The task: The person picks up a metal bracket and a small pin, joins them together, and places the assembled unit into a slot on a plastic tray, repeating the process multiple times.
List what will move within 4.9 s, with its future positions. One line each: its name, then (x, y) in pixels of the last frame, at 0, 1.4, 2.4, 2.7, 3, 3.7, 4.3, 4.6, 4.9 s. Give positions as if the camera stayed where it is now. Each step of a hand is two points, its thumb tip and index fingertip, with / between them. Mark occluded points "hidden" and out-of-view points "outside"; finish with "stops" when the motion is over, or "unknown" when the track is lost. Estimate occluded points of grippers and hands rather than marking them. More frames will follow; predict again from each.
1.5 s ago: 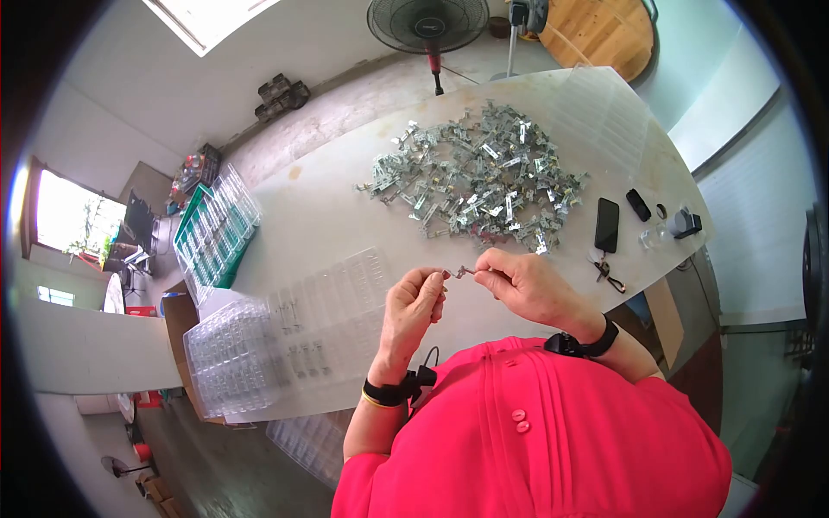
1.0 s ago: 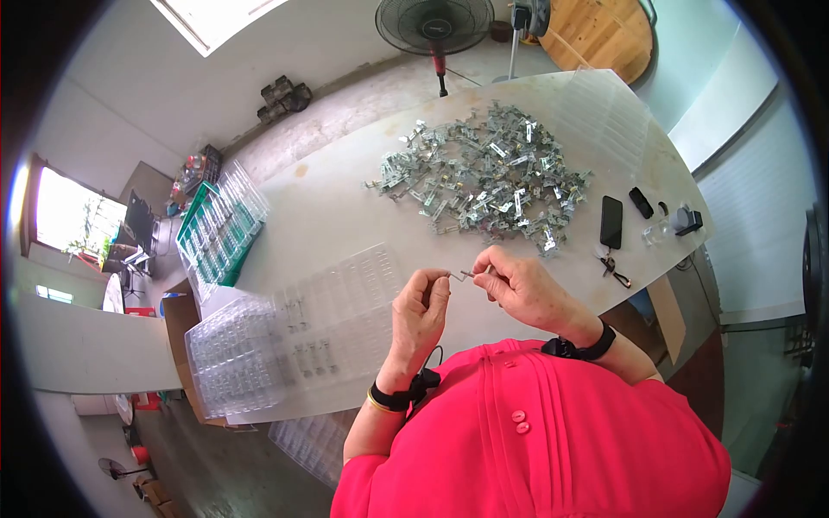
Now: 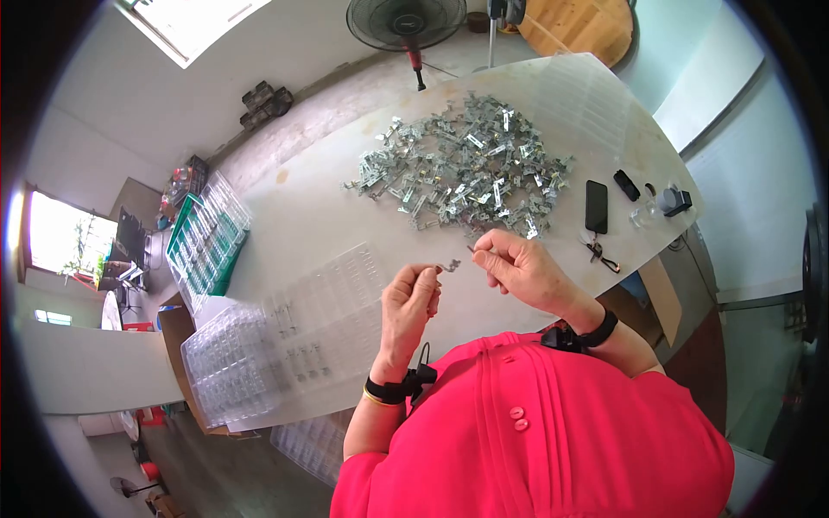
small metal pin: (471, 249) (474, 240) (472, 249) hidden hidden hidden (462, 232) (463, 243) (461, 253)
slotted metal bracket: (447, 267) (482, 260) (469, 270) (469, 273) (467, 266) (446, 241) (451, 254) stops
left hand: (432, 271)/(441, 273) (473, 265)/(473, 258) (454, 283)/(449, 269) (461, 293)/(470, 288) (458, 284)/(461, 275) (443, 249)/(450, 230) (446, 252)/(457, 252) (442, 254)/(451, 261) (443, 261)/(450, 267)
right hand: (478, 255)/(478, 258) (486, 246)/(477, 250) (485, 246)/(477, 249) (488, 242)/(479, 244) (491, 238)/(482, 240) (480, 227)/(470, 224) (485, 236)/(468, 223) (482, 246)/(476, 243) (475, 259)/(475, 256)

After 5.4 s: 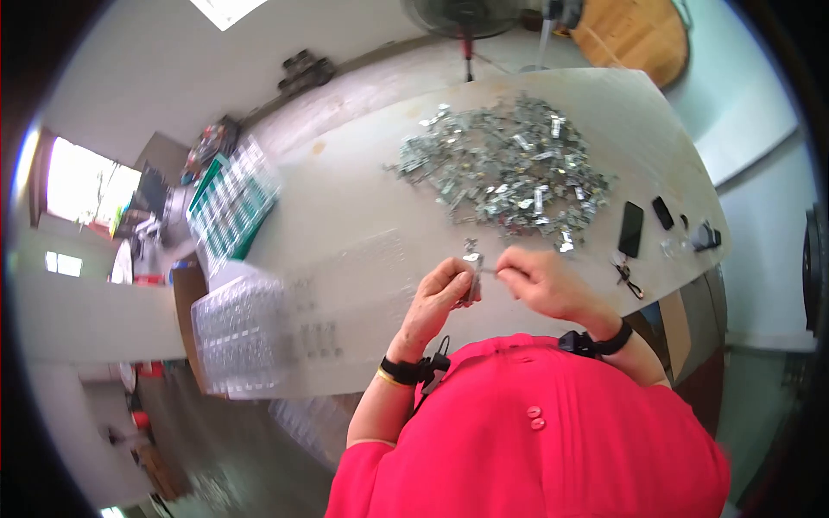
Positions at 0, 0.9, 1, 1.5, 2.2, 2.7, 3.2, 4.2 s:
small metal pin: (490, 271) (477, 259) (475, 258) (469, 253) (456, 259) (454, 263) (466, 267) (556, 244)
slotted metal bracket: (473, 269) (458, 278) (453, 277) (327, 281) (323, 283) (326, 281) (336, 274) (324, 284)
left hand: (466, 271)/(471, 280) (451, 296)/(443, 288) (446, 296)/(438, 288) (330, 288)/(328, 293) (322, 291)/(319, 294) (327, 293)/(321, 295) (341, 276)/(336, 275) (452, 238)/(452, 226)
right hand: (503, 282)/(500, 280) (475, 250)/(469, 250) (468, 252)/(462, 251) (476, 257)/(475, 258) (463, 261)/(461, 264) (461, 264)/(459, 268) (476, 269)/(473, 272) (566, 246)/(562, 250)

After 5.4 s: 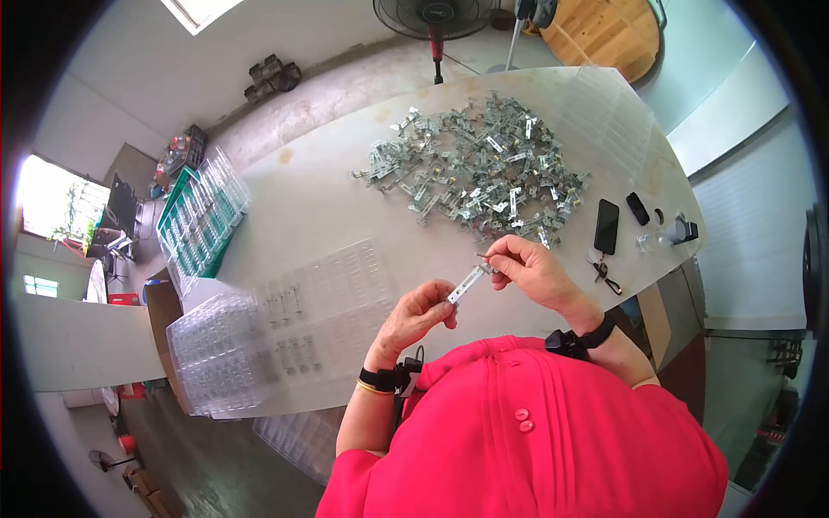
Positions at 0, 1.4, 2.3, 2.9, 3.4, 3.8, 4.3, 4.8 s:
small metal pin: (482, 255) (481, 259) (493, 246) (502, 237) (475, 263) (478, 265) (485, 265) (508, 245)
slotted metal bracket: (468, 282) (453, 264) (477, 264) (459, 262) (449, 265) (451, 270) (478, 282) (496, 276)
left hand: (452, 307)/(458, 299) (451, 270)/(461, 279) (485, 266)/(486, 272) (460, 268)/(471, 278) (444, 272)/(459, 283) (449, 278)/(458, 287) (486, 293)/(481, 287) (504, 286)/(498, 278)
right hand: (493, 258)/(489, 260) (496, 264)/(494, 267) (507, 254)/(501, 254) (509, 244)/(509, 249) (489, 269)/(487, 270) (491, 268)/(487, 270) (499, 266)/(489, 269) (517, 251)/(509, 250)

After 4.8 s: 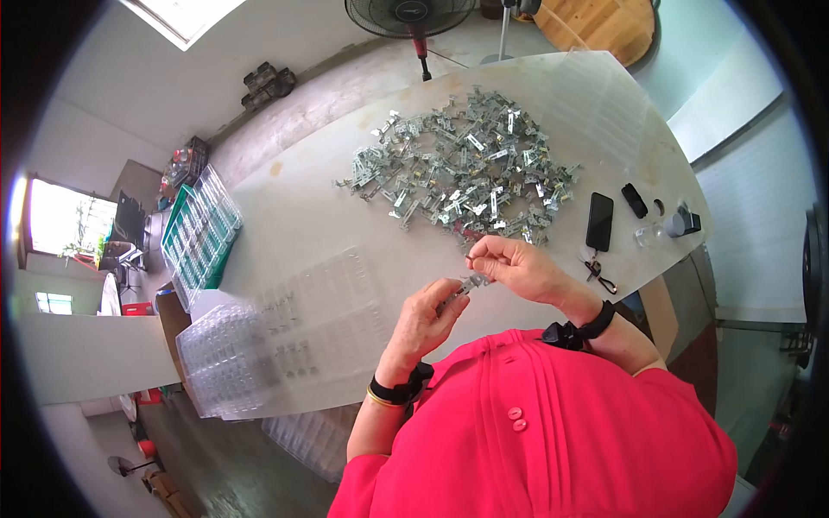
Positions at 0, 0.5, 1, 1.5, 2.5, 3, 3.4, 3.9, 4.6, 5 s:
small metal pin: (468, 258) (474, 239) (438, 313) (436, 289) (458, 269) (454, 263) (445, 274) (439, 267) (427, 287) (445, 282)
slotted metal bracket: (470, 284) (460, 265) (422, 277) (415, 298) (440, 274) (449, 271) (443, 281) (416, 291) (424, 299) (449, 301)
left hand: (465, 299)/(460, 290) (447, 275)/(426, 253) (406, 273)/(422, 267) (407, 290)/(421, 286) (436, 282)/(446, 278) (447, 282)/(453, 275) (442, 290)/(445, 281) (410, 302)/(422, 298) (414, 310)/(426, 303) (445, 311)/(445, 298)
right hand: (476, 263)/(469, 262) (484, 249)/(478, 248) (449, 313)/(447, 306) (448, 300)/(448, 296) (469, 277)/(472, 274) (467, 269)/(467, 261) (455, 280)/(454, 277) (445, 279)/(447, 276) (442, 291)/(439, 288) (453, 288)/(450, 286)

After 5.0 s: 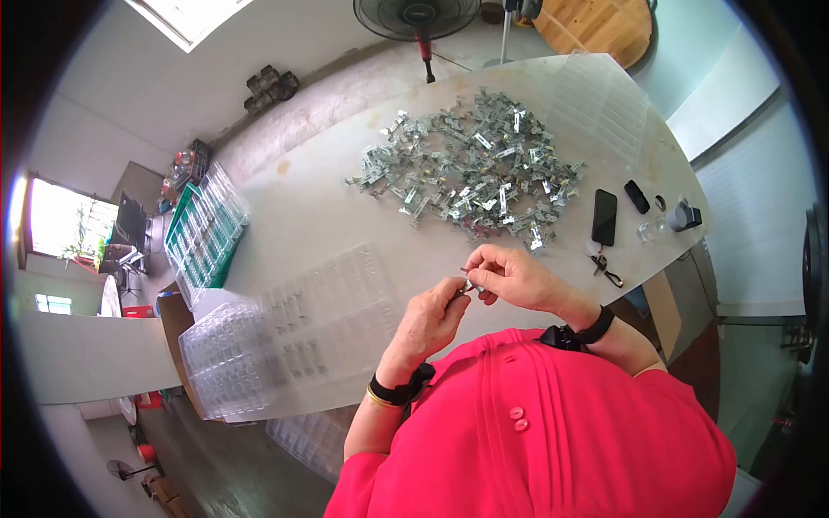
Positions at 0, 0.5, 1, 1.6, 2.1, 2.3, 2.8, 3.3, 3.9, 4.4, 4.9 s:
small metal pin: (464, 269) (483, 257) (499, 230) (481, 247) (465, 261) (465, 267) (472, 274) (478, 258) hidden hidden (420, 273)
slotted metal bracket: (468, 287) (483, 267) (481, 253) (442, 265) (440, 272) (453, 276) (464, 272) (464, 279) (456, 284) (423, 287) (318, 335)
left hand: (464, 298)/(464, 285) (479, 280)/(475, 266) (470, 272)/(461, 256) (437, 268)/(449, 256) (430, 271)/(440, 265) (449, 276)/(457, 267) (462, 279)/(465, 270) (464, 280)/(468, 273) (451, 293)/(457, 288) (431, 304)/(419, 294) (326, 336)/(323, 337)
right hand: (472, 274)/(469, 274) (492, 257)/(491, 260) (508, 234)/(505, 238) (480, 253)/(475, 256) (478, 265)/(474, 268) (479, 269)/(476, 265) (487, 276)/(487, 273) (488, 262)/(487, 259) (462, 261)/(458, 264) (436, 263)/(433, 265) (428, 278)/(426, 276)

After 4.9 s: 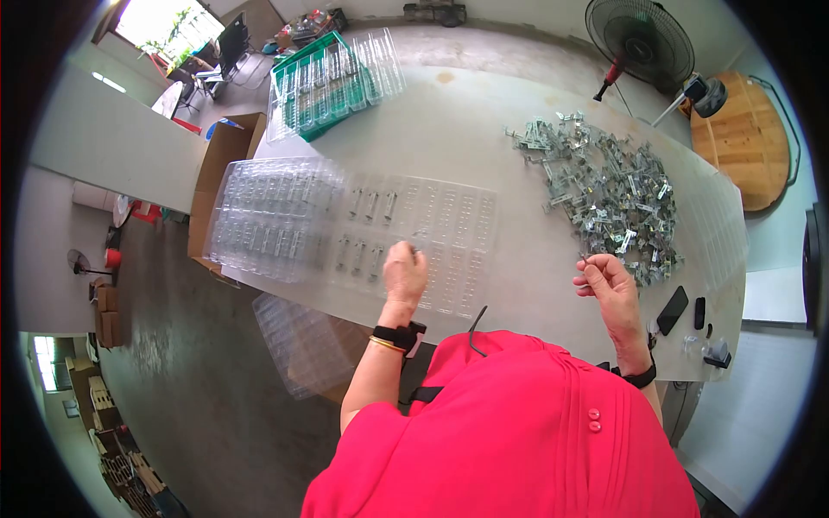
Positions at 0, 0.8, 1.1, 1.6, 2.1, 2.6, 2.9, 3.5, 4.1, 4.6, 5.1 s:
small metal pin: (583, 258) (575, 277) (576, 282) (594, 282) (626, 282) (638, 261) (635, 257) (622, 248) stops
slotted metal bracket: (414, 246) (396, 258) (395, 259) (397, 261) (399, 262) (399, 262) (399, 262) hidden hidden hidden hidden
bunch of metal brackets: (536, 139) (536, 139) (536, 139) (536, 139) (536, 139) (536, 139) (536, 139) (536, 139) (541, 137) (542, 141) (544, 163)
left hand: (418, 252)/(413, 251) (394, 268)/(388, 266) (396, 271)/(387, 267) (410, 257)/(400, 253) (528, 220)/(523, 218) (547, 194)/(540, 180) (542, 198)/(537, 195) (553, 159)/(545, 144) (546, 152)/(535, 130) (542, 160)/(537, 147) (550, 179)/(540, 167)
right hand: (589, 266)/(584, 263) (579, 285)/(576, 282) (581, 288)/(577, 287) (599, 288)/(594, 287) (630, 287)/(625, 288) (643, 264)/(637, 266) (640, 261)/(635, 263) (627, 251)/(623, 253) stops

